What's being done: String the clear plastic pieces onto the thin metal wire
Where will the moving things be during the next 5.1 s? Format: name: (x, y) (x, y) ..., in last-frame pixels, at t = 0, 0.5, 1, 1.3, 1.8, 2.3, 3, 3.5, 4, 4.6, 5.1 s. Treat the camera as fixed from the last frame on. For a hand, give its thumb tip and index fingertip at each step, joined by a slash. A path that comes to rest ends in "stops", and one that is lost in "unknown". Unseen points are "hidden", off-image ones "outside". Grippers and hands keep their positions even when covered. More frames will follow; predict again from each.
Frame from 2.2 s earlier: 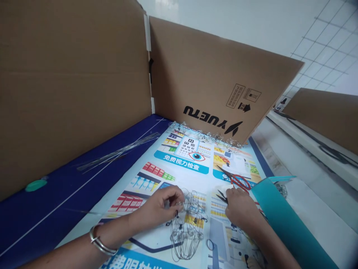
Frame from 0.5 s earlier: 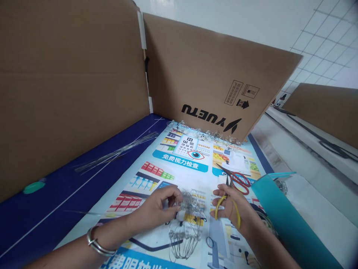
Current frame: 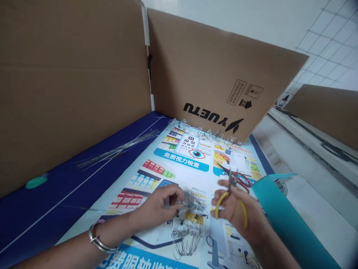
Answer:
wire bundle with clear plastic pieces: (189, 222) (190, 221) (191, 223) (193, 223) (197, 224) (198, 223) (199, 224) (194, 228) (193, 229) (193, 209) (192, 207)
yellow-handled pliers: (231, 193) (237, 185) (222, 201) (218, 213) (211, 213) (209, 212) (208, 211) (202, 215) (200, 218) (200, 210) (198, 207)
left hand: (180, 206)/(182, 204) (179, 206)/(182, 204) (180, 205)/(183, 205) (181, 211)/(185, 209) (182, 216)/(187, 212) (183, 218)/(187, 215) (181, 222)/(188, 218) (181, 205)/(183, 213) (179, 210)/(180, 214) (181, 199)/(179, 206) (184, 197)/(178, 207)
right hand: (227, 189)/(219, 189) (241, 176)/(224, 179) (218, 208)/(212, 196) (223, 222)/(216, 208) (225, 222)/(214, 208) (226, 223)/(214, 207) (223, 220)/(211, 204) (219, 223)/(206, 209) (220, 222)/(205, 208) (219, 217)/(206, 203) (216, 217)/(204, 199)

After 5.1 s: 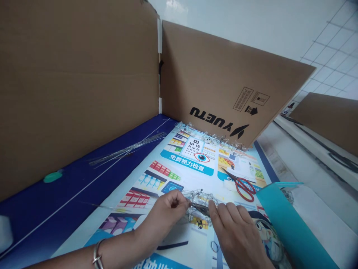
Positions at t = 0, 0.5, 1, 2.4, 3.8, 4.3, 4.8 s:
yellow-handled pliers: (205, 210) (203, 208) (201, 209) (209, 217) stops
left hand: (191, 200)/(185, 208) (193, 201)/(186, 197) (193, 202)/(186, 197) (189, 207)/(186, 199) (185, 210)/(185, 216) (189, 205)/(190, 211) (190, 205)/(193, 212)
right hand: (223, 221)/(211, 202) (223, 220)/(210, 200) (213, 226)/(208, 209) (224, 224)/(211, 210) (226, 228)/(213, 209) (226, 227)/(214, 208) (222, 223)/(214, 209)

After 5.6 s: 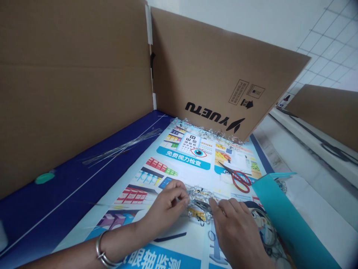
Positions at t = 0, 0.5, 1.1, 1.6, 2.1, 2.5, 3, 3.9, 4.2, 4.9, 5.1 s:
yellow-handled pliers: (206, 207) (208, 208) (210, 214) (210, 215) (206, 213) (207, 214) (208, 214) (228, 200) (227, 202) (232, 206) (232, 206)
left hand: (187, 198)/(188, 206) (187, 198)/(187, 205) (190, 196)/(187, 206) (191, 209)/(192, 200) (191, 206)/(192, 196) (188, 205)/(188, 205) (184, 206)/(189, 207) (181, 203)/(190, 202) (180, 204)/(189, 204) (181, 209)/(186, 212) (182, 211)/(188, 214)
right hand: (217, 214)/(210, 200) (219, 214)/(211, 200) (227, 220)/(216, 209) (224, 221)/(215, 209) (221, 221)/(210, 207) (219, 217)/(211, 206) (218, 215)/(214, 211) (232, 206)/(231, 195) (228, 208)/(229, 198) (194, 216)/(191, 217) (195, 214)/(193, 218)

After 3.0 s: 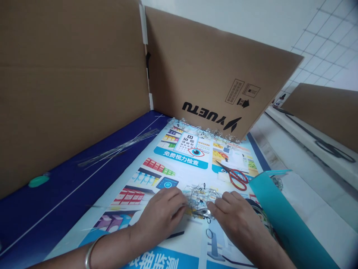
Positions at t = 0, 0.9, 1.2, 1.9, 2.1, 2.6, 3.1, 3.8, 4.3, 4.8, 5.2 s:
yellow-handled pliers: (205, 212) (225, 198) (225, 200) (229, 204) stops
left hand: (181, 205)/(186, 206) (179, 202)/(187, 201) (178, 203)/(186, 203) (179, 208)/(183, 211) (179, 210)/(185, 213) (181, 205)/(184, 209) (182, 208)/(188, 209) (190, 210)/(191, 219) (184, 212)/(185, 221) stops
right hand: (215, 213)/(211, 209) (229, 203)/(228, 193) (225, 206)/(226, 196) (191, 214)/(189, 215) (192, 213)/(190, 217) (193, 219)/(192, 227) (189, 222)/(192, 229) (194, 225)/(193, 229) (195, 231)/(194, 237) (196, 224)/(196, 234) (198, 227)/(200, 236)

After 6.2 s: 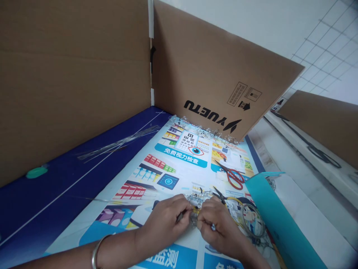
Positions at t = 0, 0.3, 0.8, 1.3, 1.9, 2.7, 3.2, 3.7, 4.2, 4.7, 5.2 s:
left hand: (185, 212)/(189, 217) (185, 216)/(193, 221) (186, 220)/(190, 228) (183, 212)/(185, 218) (183, 207)/(184, 211) (188, 196)/(195, 201) (184, 200)/(191, 205) (187, 203)/(194, 205) (187, 206)/(192, 211) stops
right hand: (204, 223)/(206, 232) (202, 222)/(206, 232) (201, 223)/(205, 234) (197, 230)/(204, 238) (206, 219)/(204, 222) (202, 222)/(200, 225) (204, 216)/(201, 218) (204, 213)/(200, 214) (204, 211)/(201, 212) (203, 216)/(200, 216) (209, 221)/(204, 213)

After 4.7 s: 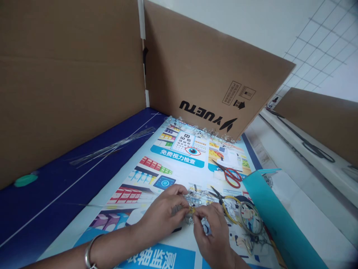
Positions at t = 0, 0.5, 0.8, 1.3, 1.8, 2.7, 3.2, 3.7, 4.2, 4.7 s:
wire bundle with clear plastic pieces: (195, 203) (195, 205) (196, 204) (196, 201) (193, 200) (192, 200) (193, 203) (192, 209) (195, 213) (190, 203)
left hand: (185, 207)/(189, 210) (184, 207)/(189, 210) (183, 208)/(190, 208) (184, 209)/(192, 212) (186, 207)/(191, 213) (182, 207)/(189, 209) (183, 204)/(189, 208) (187, 204)/(189, 207) (186, 204)/(188, 206) (180, 195)/(182, 193)
right hand: (200, 216)/(196, 217) (205, 220)/(200, 213) (201, 218)/(198, 214) (196, 216)/(192, 216) (199, 207)/(189, 201) (197, 214)/(190, 209) (197, 223)/(188, 214) (199, 222)/(191, 211) (210, 213)/(203, 202) (234, 213)/(230, 202)

